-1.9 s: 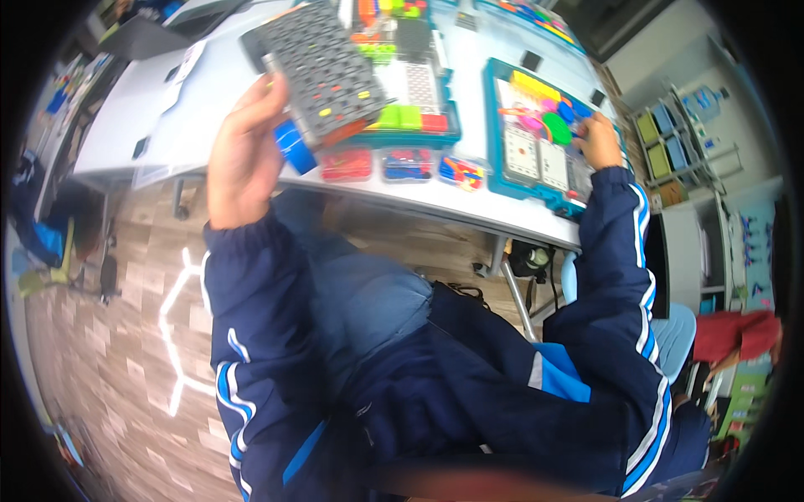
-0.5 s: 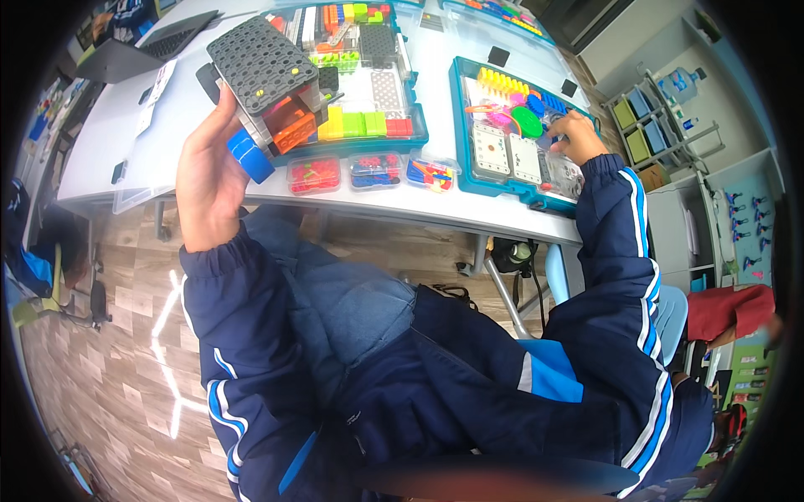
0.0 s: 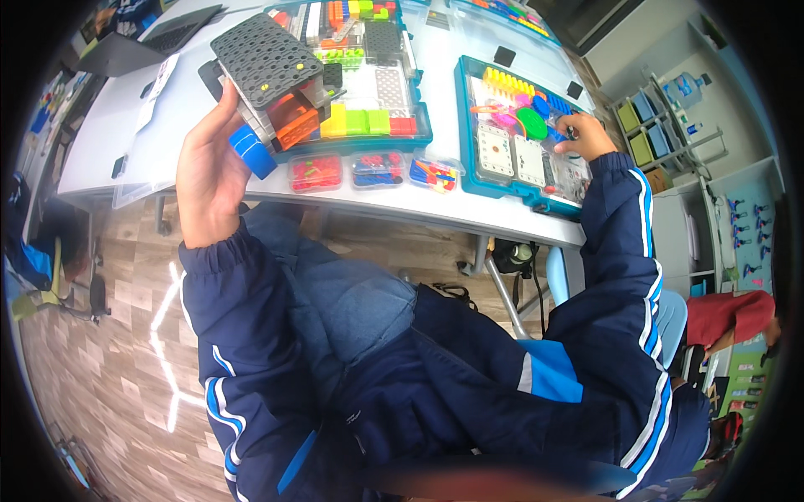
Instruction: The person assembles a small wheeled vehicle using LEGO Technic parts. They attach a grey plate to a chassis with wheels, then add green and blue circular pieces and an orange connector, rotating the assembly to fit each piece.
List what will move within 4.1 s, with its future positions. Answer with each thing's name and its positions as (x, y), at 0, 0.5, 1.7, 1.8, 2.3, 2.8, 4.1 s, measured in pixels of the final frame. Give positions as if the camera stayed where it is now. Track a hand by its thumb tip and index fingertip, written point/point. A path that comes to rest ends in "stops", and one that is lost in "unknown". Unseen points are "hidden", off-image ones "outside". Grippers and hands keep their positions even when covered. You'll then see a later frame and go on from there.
grey building-block vehicle: (271, 80) (268, 86) (271, 91) (271, 91) (279, 86) (298, 80) (309, 46)
blue plastic wheel: (562, 131) (497, 129) (400, 164) (403, 164) (406, 105) (380, 118) (445, 101)
left hand: (224, 85)/(257, 74) (216, 85)/(245, 71) (212, 89)/(246, 71) (212, 90)/(248, 72) (221, 83)/(260, 63) (236, 89)/(267, 66) (265, 128)/(283, 28)
right hand: (562, 150)/(565, 132) (492, 148)/(488, 123) (416, 180)/(409, 172) (418, 181)/(411, 173) (381, 102)/(380, 93) (356, 108)/(360, 103) (444, 67)/(439, 57)

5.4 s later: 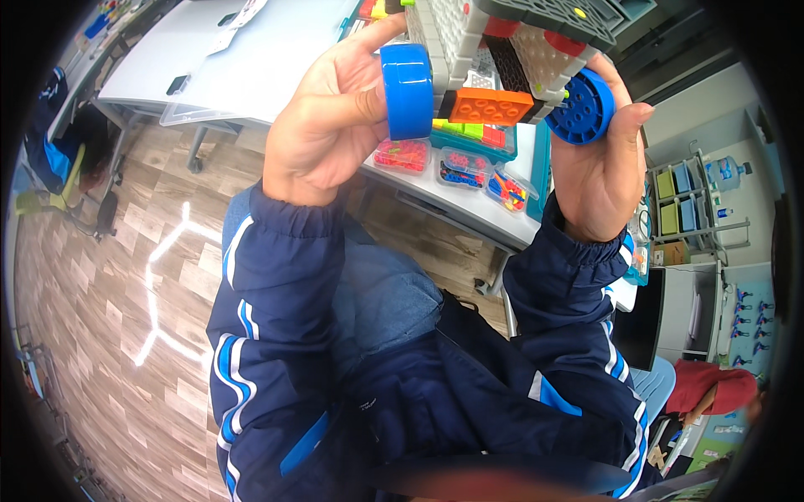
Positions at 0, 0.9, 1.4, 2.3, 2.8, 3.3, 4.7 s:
grey building-block vehicle: (500, 53) (502, 54) (501, 53) (502, 54) (465, 55) (364, 34) (518, 39)
blue plastic wheel: (580, 107) (581, 105) (577, 108) (562, 97) (543, 94) (464, 67) (573, 71)
left hand: (374, 108)/(422, 25) (384, 103)/(425, 32) (398, 93)/(426, 23) (412, 105)/(436, 34) (383, 102)/(420, 37) (255, 98)/(310, 31) (482, 93)/(414, 5)
right hand: (656, 112)/(587, 49) (655, 117)/(589, 50) (651, 121)/(586, 52) (630, 114)/(564, 39) (633, 108)/(538, 28) (529, 166)/(574, 89) (541, 83)/(562, 51)

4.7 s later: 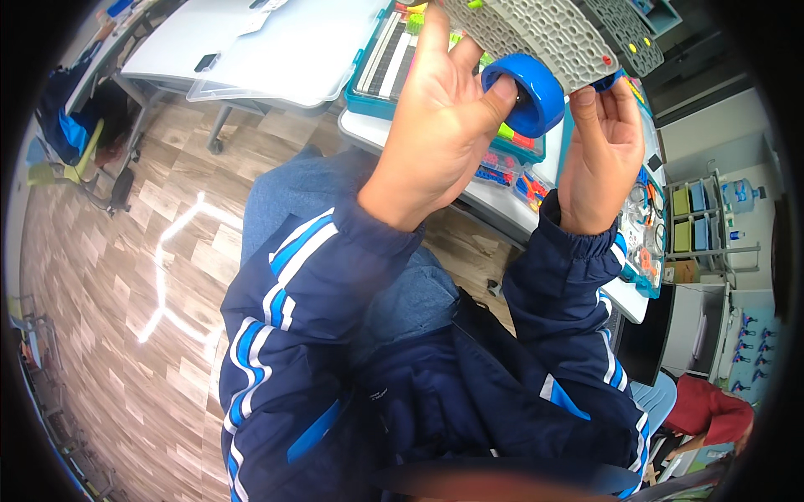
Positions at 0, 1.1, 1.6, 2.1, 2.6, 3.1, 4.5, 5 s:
grey building-block vehicle: (559, 44) (580, 63) (579, 65) (590, 75) (453, 52) (431, 58) (434, 46) (396, 46)
blue plastic wheel: (608, 80) hidden hidden hidden (525, 56) (499, 56) (502, 69) (465, 56)
left hand: (526, 92)/(460, 1) (514, 133)/(448, 13) (513, 132)/(450, 15) (514, 109)/(507, 4) (372, 6)/(414, 0) (350, 9)/(388, 5) (345, 15)/(403, 18) (324, 13)/(396, 11)
right hand: (578, 89)/(598, 60) (586, 96)/(607, 75) (595, 100)/(615, 81) (595, 102)/(612, 79) (543, 153)/(545, 129) (528, 176)/(522, 165) (509, 164)/(512, 159) (533, 153)/(534, 143)

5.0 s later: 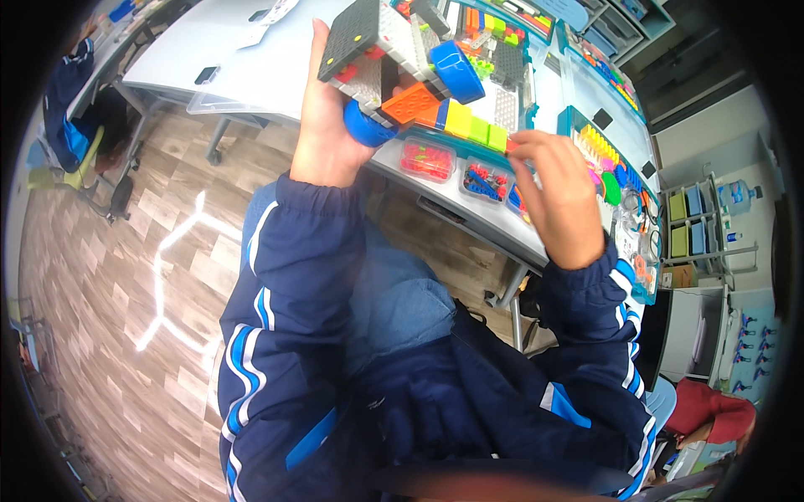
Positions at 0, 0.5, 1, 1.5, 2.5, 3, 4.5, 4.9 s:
grey building-block vehicle: (389, 63) (387, 58) (390, 62) (389, 63) (402, 19) (394, 9) outside outside
blue plastic wheel: (457, 72) (452, 85) (457, 98) (456, 101) hidden hidden hidden hidden
left hand: (320, 31)/(390, 28) (314, 29)/(389, 21) (317, 23)/(394, 17) (314, 25)/(389, 20) (410, 42)/(363, 15) (391, 32)/(368, 11) (451, 9)/outside (449, 17)/outside
right hand: (524, 167)/(525, 157) (499, 79)/(495, 59) (506, 96)/(491, 81) (488, 98)/(486, 87) (495, 51)/outside (484, 60)/outside (528, 58)/(530, 19) (535, 63)/(528, 19)

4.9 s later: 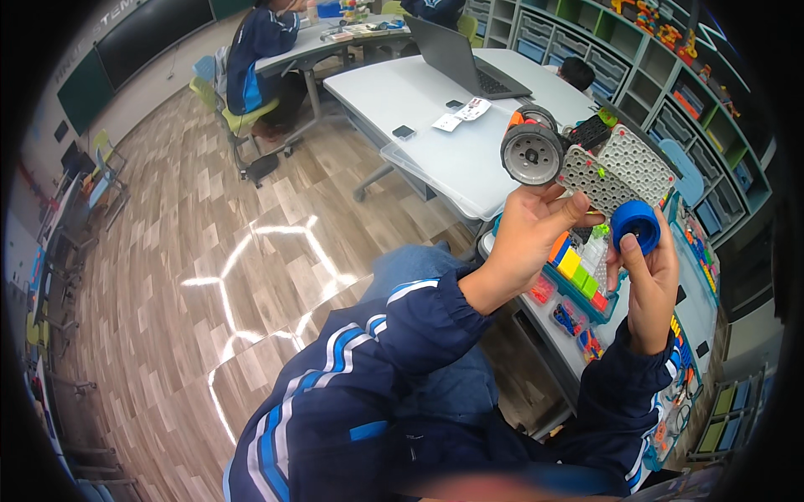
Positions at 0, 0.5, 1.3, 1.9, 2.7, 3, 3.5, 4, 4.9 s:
grey building-block vehicle: (595, 166) (601, 167) (579, 135) (545, 38) (522, 78) (511, 71) (435, 46) (320, 39) (344, 98)
left hand: (588, 196)/(588, 176) (584, 202)/(580, 179) (569, 166)/(564, 133) (543, 52)/(534, 34) (536, 109)/(509, 74) (509, 94)/(489, 73) (434, 73)/(408, 60) (322, 46)/(314, 35) (346, 105)/(336, 95)
right hand: (626, 237)/(635, 201) (639, 234)/(636, 208) (615, 234)/(642, 187) (599, 417)/(577, 425) (591, 445)/(571, 419) (592, 443)/(563, 422) (596, 413)/(578, 402) (615, 409)/(603, 406) (607, 402)/(582, 392)

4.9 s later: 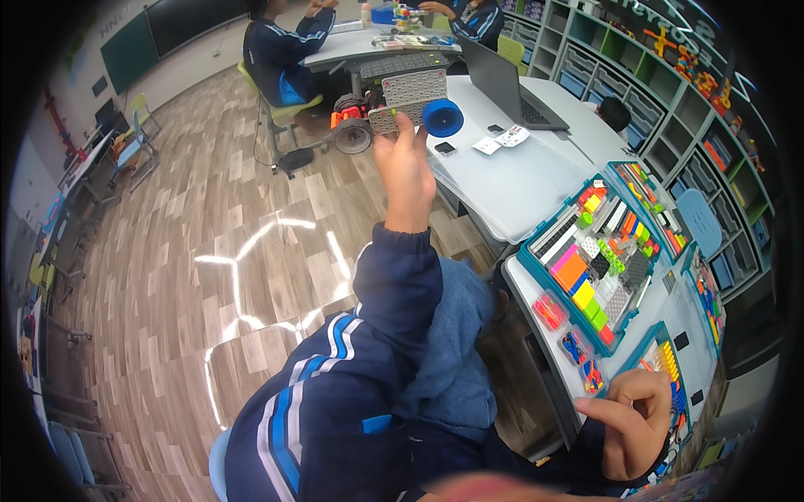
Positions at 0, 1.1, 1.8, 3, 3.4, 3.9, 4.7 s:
grey building-block vehicle: (400, 107) (427, 106) (436, 106) (437, 103) (430, 101) (405, 89) (427, 21)
left hand: (401, 113)/(392, 102) (431, 114)/(426, 101) (443, 114)/(436, 100) (442, 115)/(435, 99) (439, 115)/(425, 98) (434, 101)/(420, 86) (433, 33)/(418, 18)
right hand: (605, 421)/(584, 406) (625, 416)/(615, 379) (629, 428)/(624, 420) (659, 452)/(640, 442) (652, 471)/(638, 442) (607, 485)/(614, 463) (612, 454)/(608, 431)

